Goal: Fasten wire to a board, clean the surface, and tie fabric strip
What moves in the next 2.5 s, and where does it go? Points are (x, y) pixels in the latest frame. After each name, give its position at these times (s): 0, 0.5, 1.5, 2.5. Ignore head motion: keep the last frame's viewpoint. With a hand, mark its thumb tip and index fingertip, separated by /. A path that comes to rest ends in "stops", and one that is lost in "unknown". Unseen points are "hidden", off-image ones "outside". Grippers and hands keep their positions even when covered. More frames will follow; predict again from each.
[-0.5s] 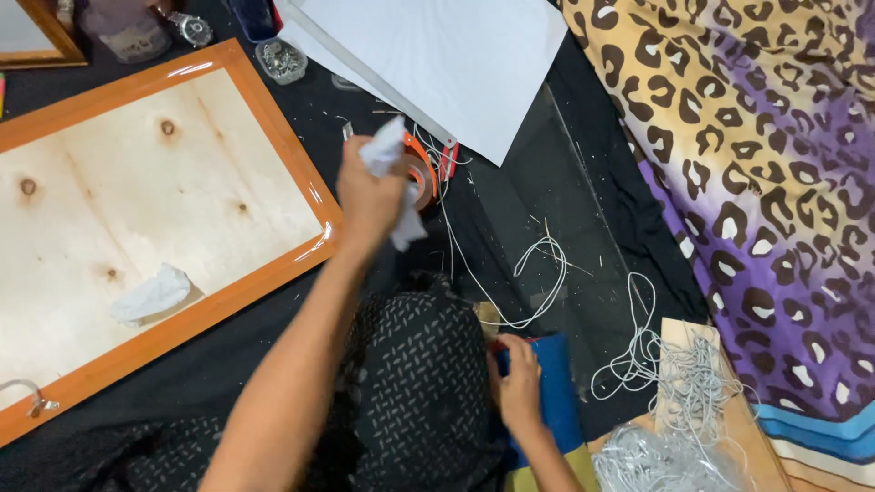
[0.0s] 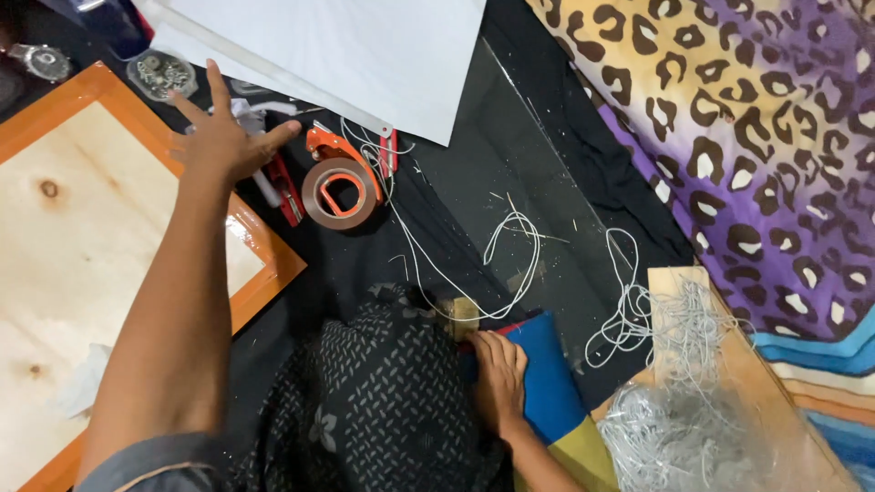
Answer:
looped white cord: (506, 267) (505, 265) (450, 281) (487, 325)
left hand: (297, 124)/(205, 60) (229, 341)/(160, 303) (483, 286)/(504, 312) (525, 347)/(536, 382)
right hand: (475, 361)/(467, 334) (424, 257)/(426, 262) (414, 172)/(423, 176) (535, 247)/(528, 252)

